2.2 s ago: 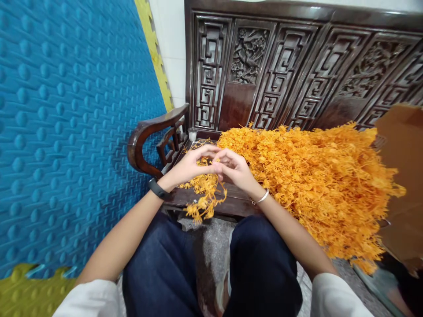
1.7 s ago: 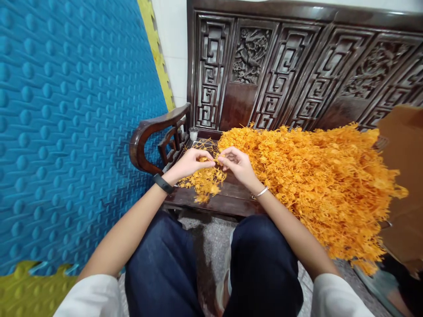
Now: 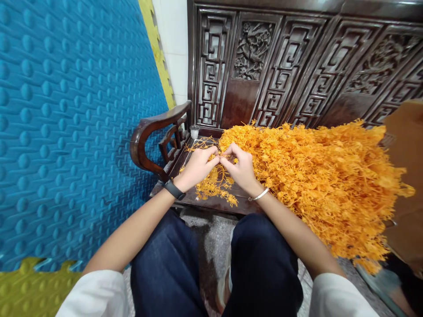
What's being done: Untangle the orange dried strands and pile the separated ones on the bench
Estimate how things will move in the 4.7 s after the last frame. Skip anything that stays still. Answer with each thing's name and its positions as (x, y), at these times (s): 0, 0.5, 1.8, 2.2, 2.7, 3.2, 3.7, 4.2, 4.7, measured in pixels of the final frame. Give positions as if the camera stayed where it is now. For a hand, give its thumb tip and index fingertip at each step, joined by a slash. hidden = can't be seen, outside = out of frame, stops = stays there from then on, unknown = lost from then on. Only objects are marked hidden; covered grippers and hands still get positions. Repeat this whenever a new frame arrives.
orange branching strand: (215, 182) (212, 181) (203, 179) (194, 171) (202, 172) (201, 172) (210, 176) (220, 186) (203, 198)
left hand: (218, 157)/(218, 163) (221, 157)/(221, 161) (223, 151)/(218, 161) (199, 145)/(196, 151) (198, 141)/(197, 147) (200, 142)/(197, 148) (212, 155)/(214, 140) (227, 166)/(224, 165) (221, 162)/(220, 158)
right hand: (222, 158)/(226, 161) (225, 154)/(225, 158) (239, 141)/(239, 144) (227, 158)/(226, 158) (220, 169)/(216, 169) (213, 159)/(212, 150) (216, 158)/(219, 155) (225, 155)/(230, 154) (224, 159)/(232, 152)

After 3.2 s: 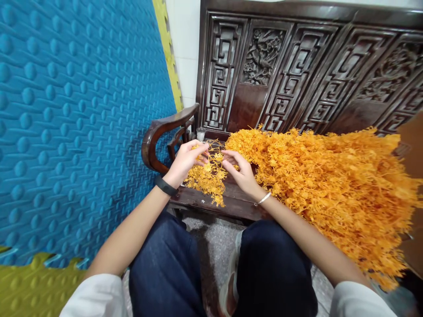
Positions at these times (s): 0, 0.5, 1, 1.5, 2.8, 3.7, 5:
orange branching strand: (211, 174) (220, 179) (230, 190) (213, 201) (220, 201) (224, 185) (216, 182)
left hand: (211, 145)/(207, 151) (223, 159)/(225, 144) (238, 170)/(234, 168) (232, 165)/(231, 161) (242, 169)/(230, 168) (237, 169)/(232, 173) (214, 157)/(208, 169)
right hand: (223, 162)/(222, 153) (227, 161)/(230, 159) (236, 159)/(241, 158) (236, 163)/(243, 156) (237, 159)/(242, 162) (236, 161)/(242, 160) (229, 169)/(232, 167)

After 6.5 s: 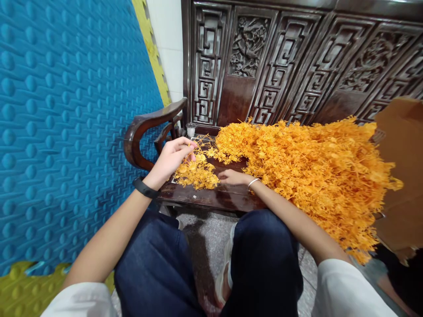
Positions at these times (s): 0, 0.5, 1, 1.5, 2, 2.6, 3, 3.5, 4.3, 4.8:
orange branching strand: (198, 168) (197, 168) (201, 167) (211, 161) (212, 176) (203, 177) (204, 180) (204, 175) (192, 171) (199, 168)
left hand: (197, 147)/(197, 148) (196, 147)/(197, 148) (204, 149)/(204, 150) (205, 139)/(202, 134) (220, 161)/(217, 156) (216, 161)/(214, 163) (213, 161)/(211, 166) (210, 152)/(209, 158) (196, 149)/(191, 157) (202, 147)/(200, 154)
right hand: (221, 182)/(218, 183) (230, 184)/(229, 185) (226, 143)/(221, 160) (222, 149)/(225, 150) (217, 156)/(221, 154) (215, 163)/(216, 160) (216, 160)/(220, 161) (216, 151)/(218, 153) (239, 146)/(240, 147) (217, 166)/(214, 166)

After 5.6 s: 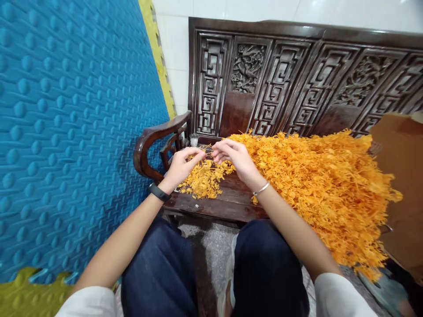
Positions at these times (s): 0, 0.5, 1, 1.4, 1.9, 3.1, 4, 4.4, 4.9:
orange branching strand: (207, 173) (207, 175) (226, 184) (218, 173) (216, 176) (214, 176) (220, 171) (197, 178) (193, 180)
left hand: (206, 154)/(206, 159) (210, 155)/(210, 158) (220, 159)/(216, 181) (220, 162)/(220, 161) (220, 161)/(217, 168) (218, 163)/(214, 173) (215, 154)/(213, 163) (196, 151)/(192, 157) (194, 157)/(189, 160)
right hand: (217, 143)/(216, 150) (213, 166)/(214, 164) (228, 156)/(230, 155) (225, 159)/(227, 157) (225, 157)/(229, 157) (222, 159)/(227, 164) (247, 137)/(249, 140) (235, 151)/(233, 147) (221, 172)/(219, 171)

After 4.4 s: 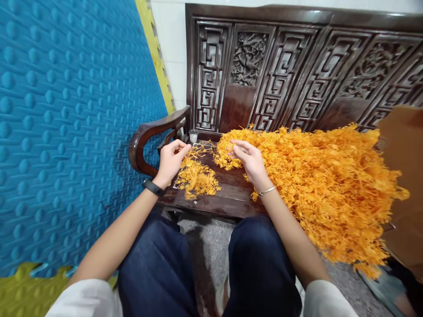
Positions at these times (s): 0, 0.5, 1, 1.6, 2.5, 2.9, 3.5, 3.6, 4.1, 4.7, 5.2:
orange branching strand: (193, 174) (189, 177) (192, 173) (199, 170) (206, 167) (204, 180) (197, 184) (196, 185) (199, 183) (190, 188) (179, 189)
left hand: (192, 146)/(188, 153) (190, 153)/(185, 156) (194, 151)/(190, 150) (200, 153)/(196, 148) (203, 151)/(200, 152) (208, 150)/(207, 140) (216, 160)/(208, 170) (215, 160)/(211, 171) (215, 158)/(212, 165) (200, 154)/(197, 164) (186, 146)/(186, 156)
right hand: (232, 146)/(231, 142) (219, 168)/(217, 167) (217, 171)/(216, 169) (209, 153)/(206, 166) (224, 145)/(226, 147) (217, 154)/(217, 156) (216, 155)/(217, 157) (215, 155)/(217, 158) (217, 151)/(220, 155) (238, 149)/(238, 149) (226, 164)/(229, 163)

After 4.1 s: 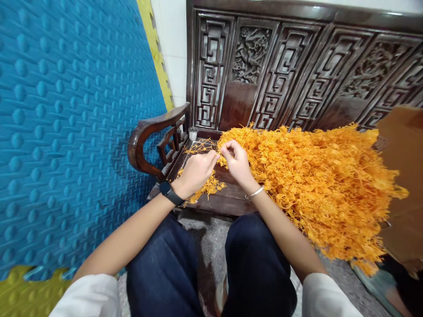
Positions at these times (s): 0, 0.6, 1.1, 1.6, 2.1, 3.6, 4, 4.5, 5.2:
orange branching strand: (201, 182) (192, 187) (182, 189) (171, 188) (184, 182) (204, 182) (200, 186) stops
left hand: (218, 156)/(215, 164) (203, 152)/(199, 162) (188, 145)/(188, 154) (187, 150)/(185, 158) (195, 151)/(194, 154) (218, 167)/(213, 165) (212, 167)/(214, 166) (215, 166)/(217, 168) (210, 163)/(213, 167)
right hand: (220, 149)/(223, 154) (241, 148)/(240, 148) (228, 163)/(230, 162) (218, 169)/(218, 167) (212, 166)/(210, 164) (221, 156)/(216, 154) (214, 165)/(211, 160) (218, 161)/(222, 164) (216, 155)/(221, 159)

